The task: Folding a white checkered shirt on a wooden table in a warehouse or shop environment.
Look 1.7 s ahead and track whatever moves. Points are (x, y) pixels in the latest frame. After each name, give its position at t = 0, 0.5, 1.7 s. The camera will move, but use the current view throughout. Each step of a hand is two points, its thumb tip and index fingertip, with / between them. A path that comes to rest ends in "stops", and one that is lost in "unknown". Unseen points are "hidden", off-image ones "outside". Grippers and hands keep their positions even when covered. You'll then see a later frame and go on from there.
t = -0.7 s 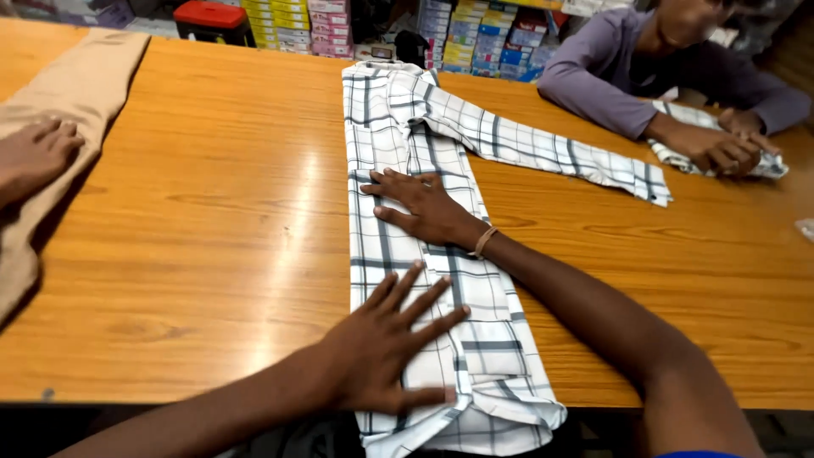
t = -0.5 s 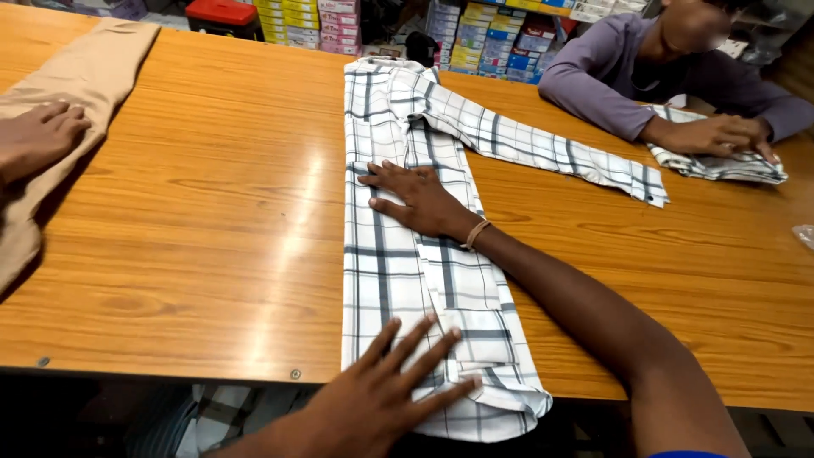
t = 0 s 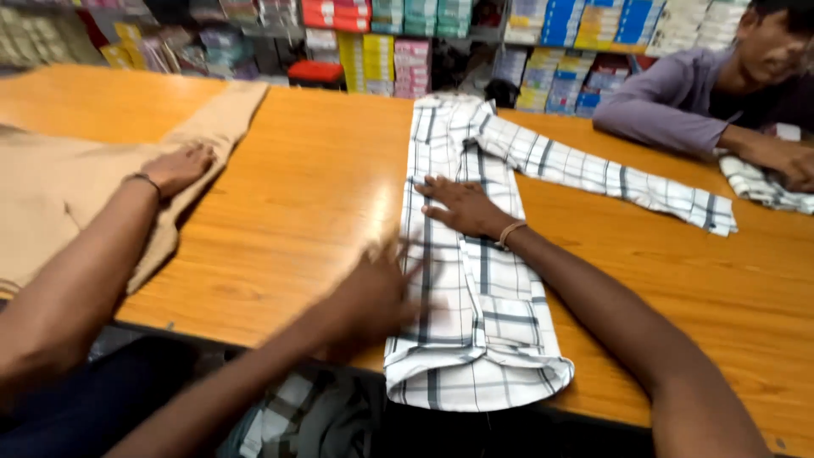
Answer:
left hand: (442, 301)/(438, 249) (388, 445)/(450, 401) (396, 365)/(384, 369)

